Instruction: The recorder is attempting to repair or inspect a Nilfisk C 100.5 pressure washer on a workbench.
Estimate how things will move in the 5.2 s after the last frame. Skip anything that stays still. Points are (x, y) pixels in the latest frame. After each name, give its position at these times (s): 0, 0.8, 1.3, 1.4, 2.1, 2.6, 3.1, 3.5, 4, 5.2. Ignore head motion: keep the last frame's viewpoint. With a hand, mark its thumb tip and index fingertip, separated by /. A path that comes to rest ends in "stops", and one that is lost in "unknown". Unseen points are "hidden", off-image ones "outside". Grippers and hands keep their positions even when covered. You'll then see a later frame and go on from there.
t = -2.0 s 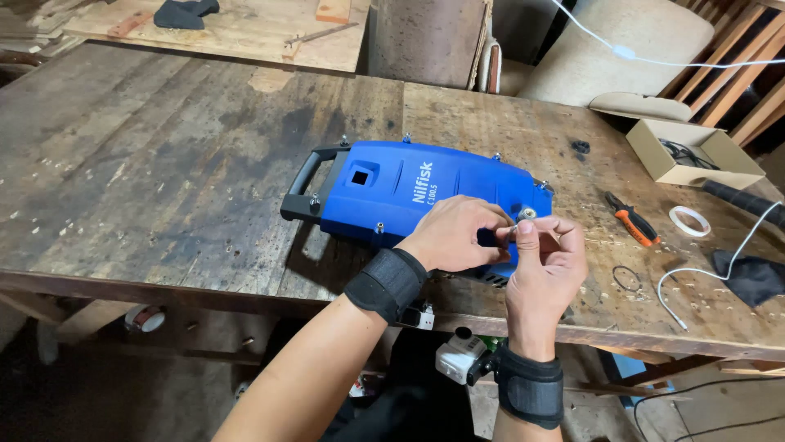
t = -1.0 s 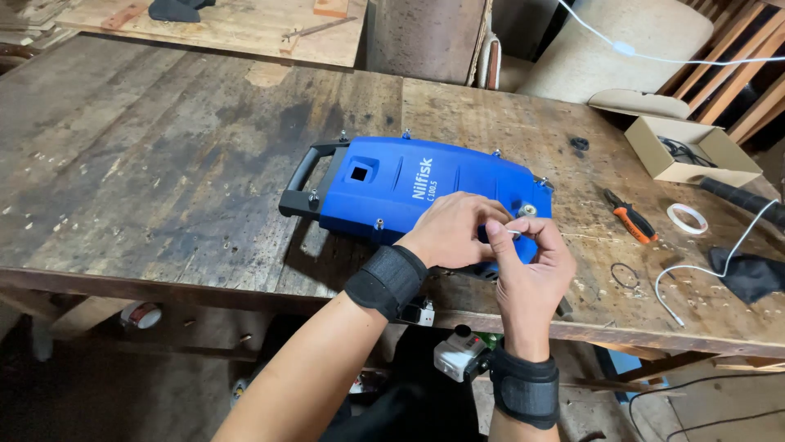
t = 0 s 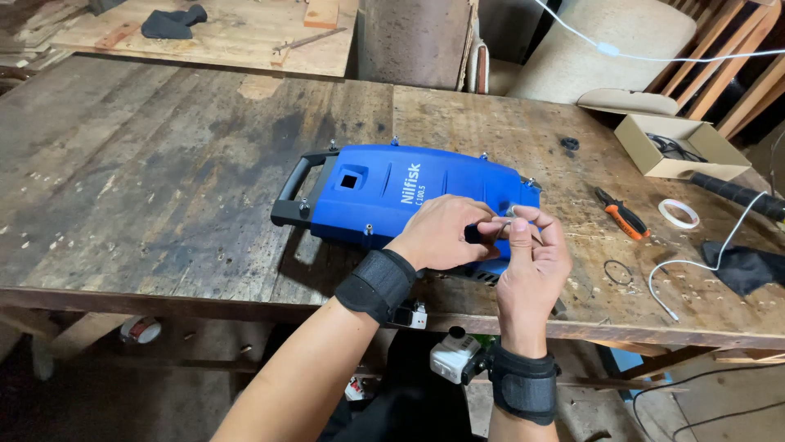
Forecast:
left hand: (493, 255)/(489, 231) (494, 254)/(497, 229) (495, 251)/(488, 236) (495, 253)/(489, 236) (493, 254)/(496, 230) (494, 251)/(498, 229) (485, 251)/(472, 237) (487, 249)/(493, 224) (490, 249)/(488, 226) (489, 254)/(495, 231)
right hand: (517, 218)/(516, 210) (494, 225)/(520, 222) (492, 229)/(520, 222) (492, 228)/(518, 221) (496, 233)/(493, 227) (486, 229)/(497, 232) (483, 230)/(492, 220) (481, 227)/(491, 222) (494, 230)/(494, 210) (506, 224)/(515, 217)

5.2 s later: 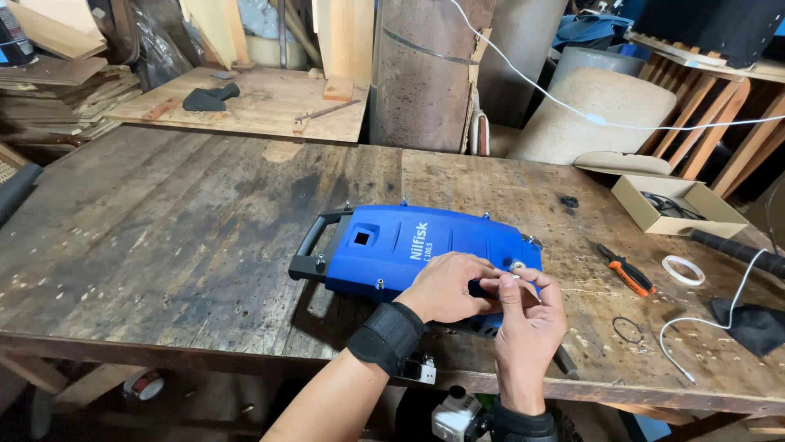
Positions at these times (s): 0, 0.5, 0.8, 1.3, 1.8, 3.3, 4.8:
small metal hex key: (507, 279) (507, 273) (505, 277) (493, 281) (498, 281) (491, 276) (534, 275)
left hand: (493, 307)/(498, 286) (494, 310)/(500, 285) (496, 306)/(496, 282) (498, 307)/(491, 288) (493, 307)/(495, 284) (487, 304)/(482, 291) (487, 307)/(490, 303)
right hand: (507, 279)/(516, 273) (510, 278)/(521, 275) (491, 282)/(518, 274) (499, 281)/(496, 281) (481, 282)/(497, 279) (485, 280)/(488, 267) (533, 275)/(527, 278)

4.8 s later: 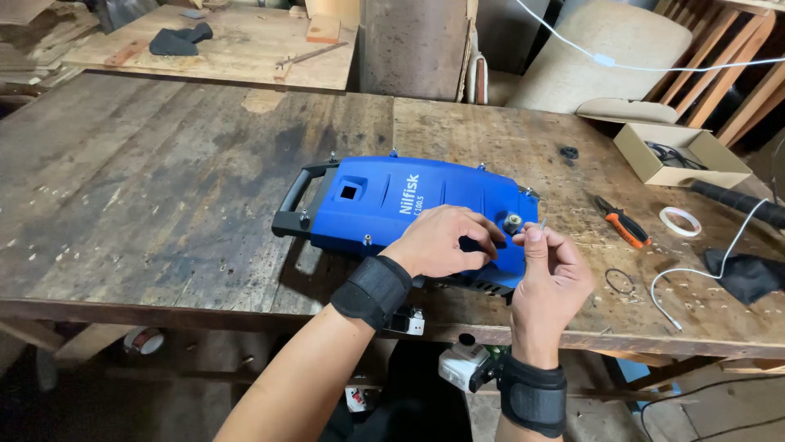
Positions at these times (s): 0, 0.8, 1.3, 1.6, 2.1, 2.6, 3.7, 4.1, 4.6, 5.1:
small metal hex key: (535, 228) (517, 225) (550, 229) (547, 232) (546, 238) (520, 251) (528, 256) (527, 258) (525, 253) (517, 254)
left hand: (485, 262)/(487, 258) (492, 271)/(486, 250) (497, 269)/(491, 239) (486, 261)/(488, 236) (469, 231)/(462, 224) (439, 198)/(448, 216) (503, 325)/(515, 291) (513, 304)/(519, 280) (497, 275)/(514, 267) (499, 276)/(510, 268)
right hand: (535, 228)/(528, 231) (513, 230)/(508, 234) (558, 230)/(546, 231) (557, 232)/(543, 235) (557, 234)/(541, 245) (527, 254)/(515, 264) (530, 261)/(531, 251) (528, 262)/(529, 252) (528, 262)/(530, 250) (519, 261)/(521, 249)

